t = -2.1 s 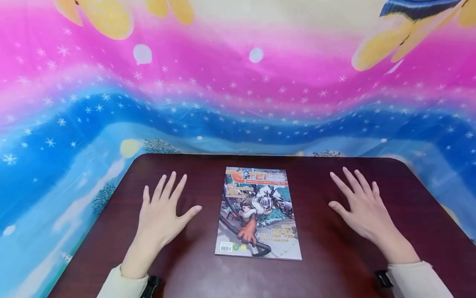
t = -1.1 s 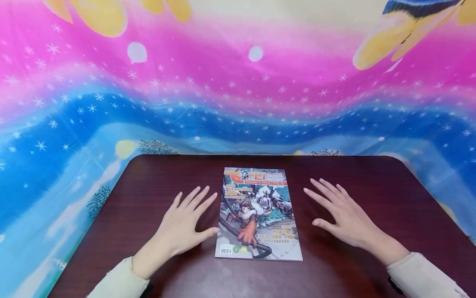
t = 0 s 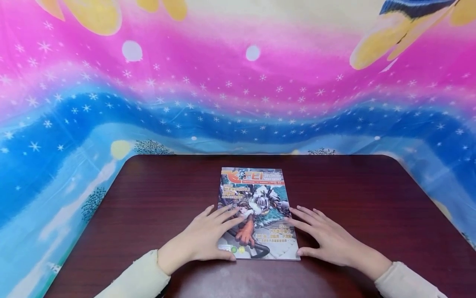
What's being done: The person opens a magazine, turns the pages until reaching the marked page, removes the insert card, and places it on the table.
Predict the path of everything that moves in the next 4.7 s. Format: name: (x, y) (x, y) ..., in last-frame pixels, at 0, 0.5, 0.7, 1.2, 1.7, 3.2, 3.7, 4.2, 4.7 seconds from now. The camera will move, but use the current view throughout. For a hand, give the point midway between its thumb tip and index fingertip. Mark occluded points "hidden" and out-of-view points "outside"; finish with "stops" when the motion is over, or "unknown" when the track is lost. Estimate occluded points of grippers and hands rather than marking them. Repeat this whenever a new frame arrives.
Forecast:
illustrated magazine: (255, 212) (255, 212) (255, 213) (255, 213) (254, 212) (251, 211) (239, 210) (229, 210) (221, 211)
left hand: (243, 238) (249, 243) (249, 244) (249, 245) (259, 248) (250, 204) (202, 196) (163, 208) (147, 227)
right hand: (292, 237) (288, 240) (287, 240) (286, 239) (285, 235) (292, 207) (293, 213) (296, 218) (294, 223)

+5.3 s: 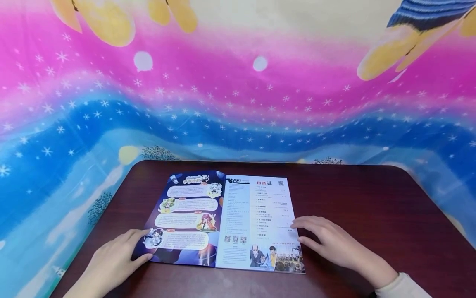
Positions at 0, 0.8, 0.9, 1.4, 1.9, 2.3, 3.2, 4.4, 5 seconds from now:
left hand: (153, 247) (159, 246) (159, 245) (159, 246) (158, 247) (158, 247) (183, 229) (253, 229) (251, 225)
right hand: (297, 234) (296, 247) (295, 249) (293, 252) (293, 249) (292, 241) (281, 226) (260, 218) (257, 217)

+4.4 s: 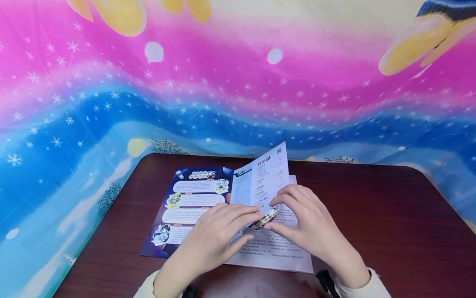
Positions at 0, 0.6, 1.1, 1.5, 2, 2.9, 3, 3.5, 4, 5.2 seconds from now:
left hand: (263, 228) (261, 224) (245, 217) (215, 216) (182, 214) (167, 231) (167, 231) (164, 239) (165, 242) (167, 241)
right hand: (270, 217) (267, 216) (275, 212) (286, 221) (299, 233) (308, 247) (307, 248) (306, 252) (304, 253) (300, 238)

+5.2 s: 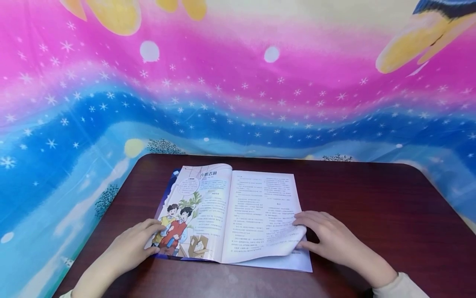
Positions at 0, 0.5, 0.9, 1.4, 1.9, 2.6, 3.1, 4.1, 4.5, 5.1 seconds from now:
left hand: (165, 242) (186, 232) (227, 227) (257, 228) (270, 230) (271, 226) (258, 217) (207, 209) (182, 212) (166, 220)
right hand: (298, 237) (295, 230) (290, 223) (286, 221) (282, 220) (281, 219) (280, 209) (286, 214) (292, 222) (303, 236)

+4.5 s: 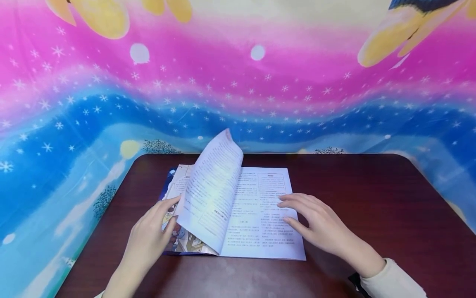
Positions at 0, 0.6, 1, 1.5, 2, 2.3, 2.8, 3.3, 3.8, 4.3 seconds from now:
left hand: (179, 208) (163, 217) (160, 223) (159, 230) (158, 233) (158, 236) (161, 237) (161, 235) (175, 227) (207, 223)
right hand: (284, 214) (295, 226) (298, 232) (301, 239) (300, 243) (298, 243) (297, 240) (295, 231) (289, 220) (280, 214)

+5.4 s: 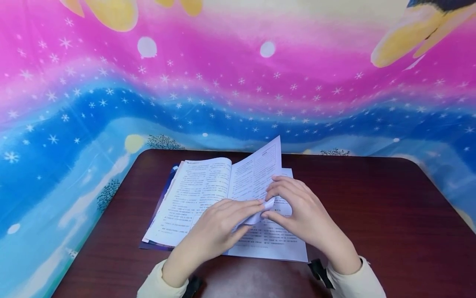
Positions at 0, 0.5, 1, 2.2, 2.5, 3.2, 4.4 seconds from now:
left hand: (262, 218) (259, 217) (238, 206) (177, 213) (174, 216) (170, 224) (170, 230)
right hand: (268, 210) (266, 209) (284, 201) (300, 222) (301, 229) (299, 239) (299, 241)

